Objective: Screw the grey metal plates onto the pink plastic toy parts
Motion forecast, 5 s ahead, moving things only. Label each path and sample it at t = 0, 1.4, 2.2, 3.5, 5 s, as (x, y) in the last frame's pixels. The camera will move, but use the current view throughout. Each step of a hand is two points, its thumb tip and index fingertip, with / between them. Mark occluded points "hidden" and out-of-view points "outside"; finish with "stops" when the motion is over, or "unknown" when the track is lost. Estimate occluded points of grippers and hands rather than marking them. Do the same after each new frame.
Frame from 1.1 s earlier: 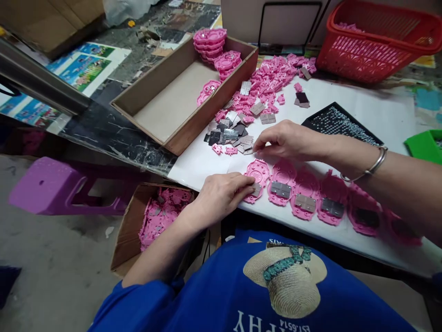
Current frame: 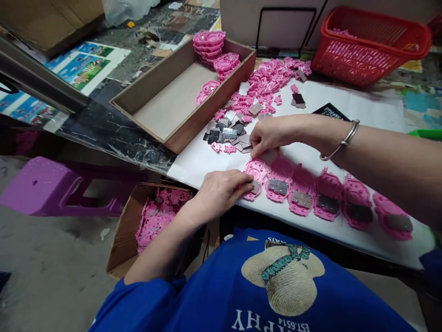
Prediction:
left hand: (252, 186)/(253, 181) (255, 184)/(252, 180) (255, 184)/(251, 180) (293, 180)/(286, 182) (267, 192)/(270, 188)
right hand: (252, 157)/(261, 155) (262, 147)/(260, 148) (256, 159)/(259, 162) (308, 175)/(295, 174) (286, 162)/(285, 167)

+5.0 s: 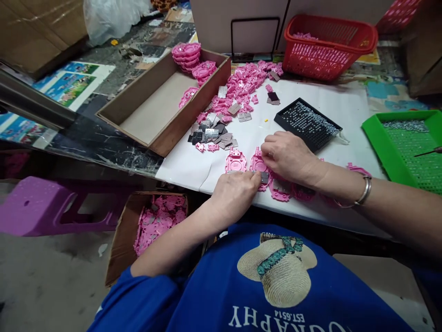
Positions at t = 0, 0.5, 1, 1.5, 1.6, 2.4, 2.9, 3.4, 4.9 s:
left hand: (250, 184)/(254, 180) (253, 183)/(253, 180) (256, 183)/(256, 178) (288, 192)/(281, 146) (294, 194)/(294, 157) (301, 178)/(280, 192) (293, 169)/(278, 182) (280, 178)/(280, 170) (268, 189)/(277, 179)
right hand: (266, 154)/(266, 159) (262, 154)/(261, 157) (262, 149)/(264, 152) (269, 178)/(265, 181) (273, 178)/(270, 182) (299, 168)/(292, 167) (302, 170)/(300, 173) (296, 171)/(297, 175) (286, 163)/(284, 163)

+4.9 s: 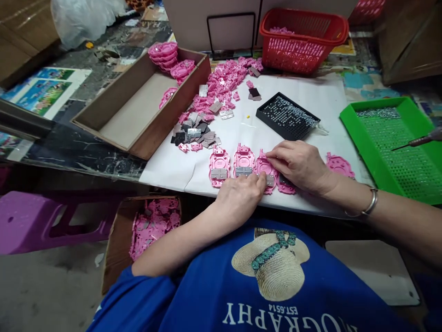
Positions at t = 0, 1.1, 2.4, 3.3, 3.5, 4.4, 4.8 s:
left hand: (252, 185)/(261, 174) (276, 189)/(265, 145) (308, 218)/(313, 172) (298, 178)/(281, 190) (303, 181)/(282, 194) (288, 191)/(285, 177) (287, 190)/(284, 178)
right hand: (268, 157)/(267, 157) (267, 180)/(260, 182) (283, 200)/(276, 198) (302, 179)/(295, 169) (301, 185)/(292, 180) (289, 155)/(285, 154) (287, 155)/(289, 159)

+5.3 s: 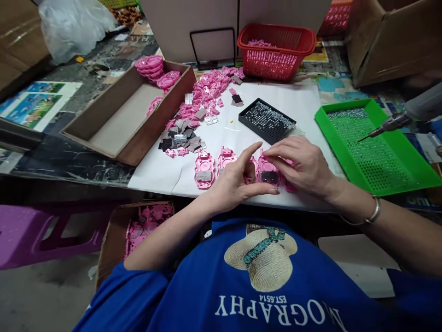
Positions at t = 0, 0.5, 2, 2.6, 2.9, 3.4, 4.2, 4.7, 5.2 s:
left hand: (279, 192)/(264, 144) (292, 190)/(279, 153) (289, 185)/(287, 181) (288, 185)/(286, 183) (288, 186)/(285, 185) (288, 184)/(284, 186) (271, 132)/(292, 148) (288, 139)/(299, 152) (311, 167)/(305, 170)
right hand: (268, 159)/(262, 159) (273, 180)/(268, 179) (299, 158)/(291, 156) (289, 159)/(286, 158) (292, 157)/(294, 161) (288, 157)/(293, 164) (299, 156)/(291, 157) (293, 169)/(292, 171) (326, 174)/(311, 175)

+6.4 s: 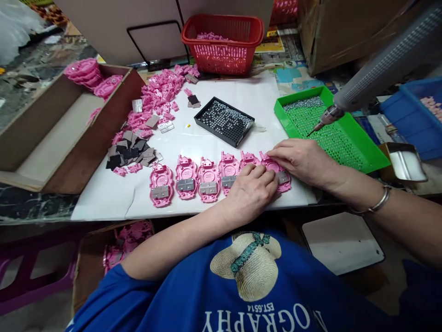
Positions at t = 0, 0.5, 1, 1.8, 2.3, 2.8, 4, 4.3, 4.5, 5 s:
grey electric screwdriver: (387, 63) (387, 63) outside (360, 9) (337, 1) (323, 11) (353, 81) (349, 84) (347, 86) (342, 42)
black tray of screws: (224, 121) (224, 121) (224, 121) (247, 122) stops
left hand: (279, 189)/(277, 179) (282, 189)/(275, 182) (265, 178)/(271, 168) (237, 128)/(233, 137) (281, 200)/(278, 175) (273, 191)/(277, 176) (282, 191)/(278, 173) stops

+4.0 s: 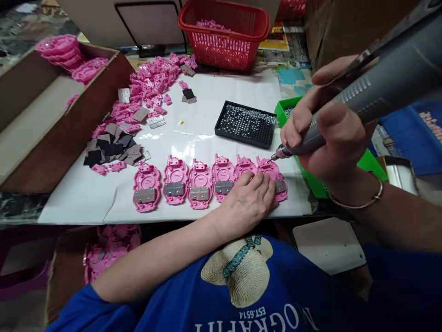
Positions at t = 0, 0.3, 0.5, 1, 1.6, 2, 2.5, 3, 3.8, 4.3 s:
grey electric screwdriver: (373, 92) (369, 94) (366, 96) (362, 51) outside (332, 10) (335, 6) (394, 70) (388, 70) (383, 40)
pink toy shell with grey plate: (274, 182) (274, 182) (274, 182) (274, 182) (274, 182) (274, 182) (274, 182) (274, 182) (274, 181) (292, 183)
left hand: (278, 200)/(275, 181) (279, 200)/(275, 180) (279, 200)/(274, 180) (280, 199)/(275, 180) (279, 200)/(274, 182) (278, 200)/(275, 182) (279, 200)/(275, 182) (279, 200)/(275, 181) (280, 197)/(276, 181) (248, 199)/(251, 181)
right hand: (316, 101)/(318, 78) (313, 119)/(314, 91) (305, 122)/(310, 94) unknown

